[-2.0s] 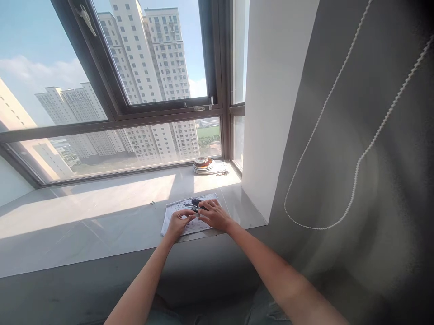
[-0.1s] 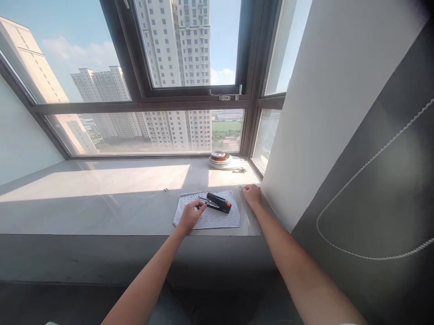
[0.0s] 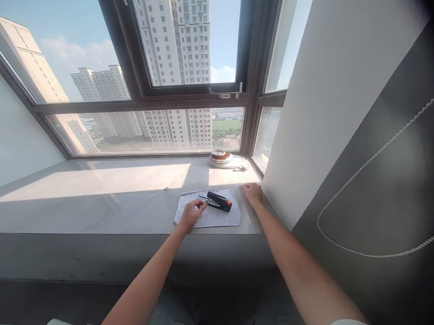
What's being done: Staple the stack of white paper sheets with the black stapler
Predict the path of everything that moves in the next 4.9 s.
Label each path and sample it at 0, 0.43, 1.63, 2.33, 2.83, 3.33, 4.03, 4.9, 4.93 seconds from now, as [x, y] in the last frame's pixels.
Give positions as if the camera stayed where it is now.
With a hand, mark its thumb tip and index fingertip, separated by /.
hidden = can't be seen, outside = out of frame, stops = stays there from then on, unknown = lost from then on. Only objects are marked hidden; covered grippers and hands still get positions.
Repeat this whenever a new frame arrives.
left hand: [207, 204]/[206, 209] [187, 192]/[191, 195] [157, 200]/[157, 194] [161, 206]/[168, 201] [141, 249]/[143, 241] [155, 207]/[157, 202] [166, 195]/[168, 195] [170, 193]/[171, 193] [171, 192]/[172, 192]
right hand: [243, 186]/[243, 187] [245, 190]/[244, 192] [244, 192]/[243, 194] [244, 192]/[243, 195] [244, 192]/[243, 195] [244, 192]/[243, 196] [244, 192]/[242, 195] [217, 205]/[217, 201] [217, 205]/[217, 201]

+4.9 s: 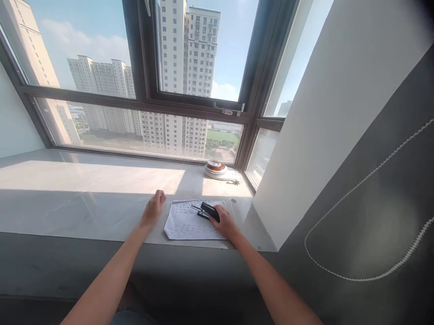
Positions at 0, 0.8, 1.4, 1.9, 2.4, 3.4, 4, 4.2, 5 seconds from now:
black stapler: [210, 212] [210, 212] [210, 214] [209, 215] [209, 216] [216, 213] [246, 207] [246, 214] [222, 209]
left hand: [165, 198]/[166, 198] [188, 202]/[190, 204] [194, 208]/[196, 205] [198, 216]/[199, 213] [198, 216]/[198, 214] [200, 220]/[203, 205] [206, 220]/[205, 208] stops
right hand: [211, 217]/[211, 212] [211, 216]/[212, 214] [211, 218]/[212, 215] [210, 221]/[210, 215] [210, 221]/[210, 215] [211, 219]/[212, 213] [240, 211]/[240, 204] [242, 216]/[240, 208] [226, 203]/[230, 216]

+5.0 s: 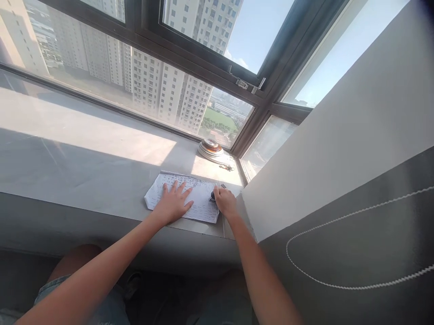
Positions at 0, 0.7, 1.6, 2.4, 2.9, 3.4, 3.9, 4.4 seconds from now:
black stapler: [216, 196] [226, 199] [226, 194] [128, 154] stops
stack of white paper sheets: [184, 198] [184, 198] [184, 198] [182, 201] [88, 192] [112, 195] [168, 194] [169, 195]
left hand: [192, 201]/[192, 188] [192, 201]/[191, 189] [120, 169]/[121, 165] unknown
right hand: [216, 186]/[216, 201] [212, 189]/[212, 193] [204, 194]/[206, 192] [200, 186]/[199, 178] [128, 169]/[132, 160] [145, 174]/[150, 164] [190, 180]/[191, 173] [190, 180]/[191, 173]

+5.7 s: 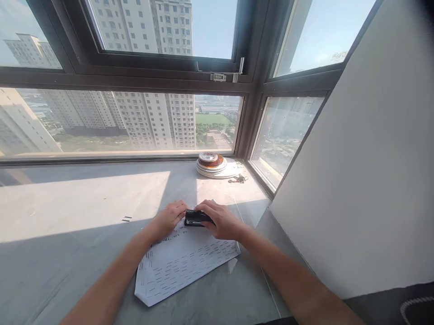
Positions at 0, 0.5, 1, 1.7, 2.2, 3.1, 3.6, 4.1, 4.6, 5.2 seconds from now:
black stapler: [199, 218] [198, 219] [202, 218] [199, 221] [193, 223] [196, 213] [193, 212] [195, 212] [204, 210] [196, 224]
stack of white paper sheets: [182, 255] [190, 245] stops
left hand: [187, 213]/[191, 216] [184, 208]/[191, 208] [184, 207]/[189, 211] [178, 199]/[190, 207] [177, 199]/[191, 208] [185, 203]/[188, 197] [185, 202]/[187, 200] [186, 203]/[187, 203] [181, 199]/[188, 199] [190, 219]/[189, 215]
right hand: [203, 224]/[194, 213] [201, 218]/[192, 211] [208, 201]/[205, 206] [209, 202]/[205, 207] [201, 225]/[197, 217] [206, 208]/[201, 201] [207, 209]/[193, 209] [206, 210]/[194, 206] [207, 206]/[207, 196] [199, 225]/[198, 211]

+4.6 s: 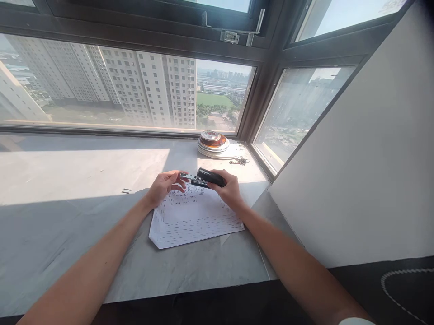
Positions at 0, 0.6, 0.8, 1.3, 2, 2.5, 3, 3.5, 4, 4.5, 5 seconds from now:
black stapler: [209, 179] [200, 194] [200, 192] [232, 167] [230, 180] [230, 187] [232, 186] [221, 191] [220, 191] [219, 192] [223, 192]
stack of white paper sheets: [194, 216] [194, 216] [194, 216] [188, 211] [186, 209] [185, 209] [187, 210] [189, 213] stops
left hand: [181, 174]/[188, 175] [189, 194]/[188, 191] [188, 191]/[188, 189] [188, 192]/[192, 185] [183, 187]/[193, 185] [190, 191]/[199, 189] [196, 203]/[205, 198] [198, 206]/[210, 201] [199, 209]/[213, 208] [199, 209]/[214, 203] [201, 210]/[214, 200]
right hand: [207, 183]/[208, 173] [199, 199]/[198, 186] [198, 198]/[198, 184] [231, 168]/[233, 162] [229, 168]/[234, 181] [226, 173]/[234, 185] [229, 171]/[237, 183] [216, 177]/[222, 190] [217, 177]/[220, 190] [214, 179]/[218, 191] [212, 182]/[217, 192]

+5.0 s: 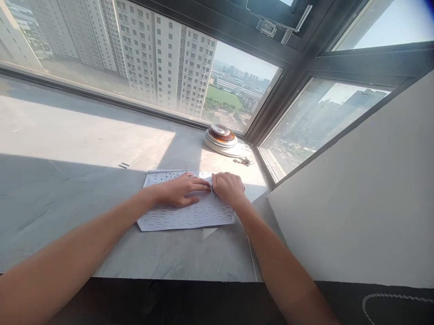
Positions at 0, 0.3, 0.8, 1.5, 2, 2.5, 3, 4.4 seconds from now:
black stapler: [224, 187] [224, 187] [221, 187] [229, 174] [217, 181] [218, 182] [213, 175] [199, 184]
left hand: [199, 200]/[215, 193] [199, 200]/[214, 192] [199, 199]/[214, 193] [199, 198]/[214, 195] [200, 198]/[213, 202] [200, 190]/[202, 195] [190, 159]/[196, 166] [176, 148]/[182, 159]
right hand: [214, 175]/[217, 186] [213, 175]/[216, 186] [219, 170]/[220, 184] [242, 159]/[235, 175] [222, 163]/[221, 181] [218, 168]/[225, 183] [210, 181]/[212, 175] [212, 169]/[211, 179]

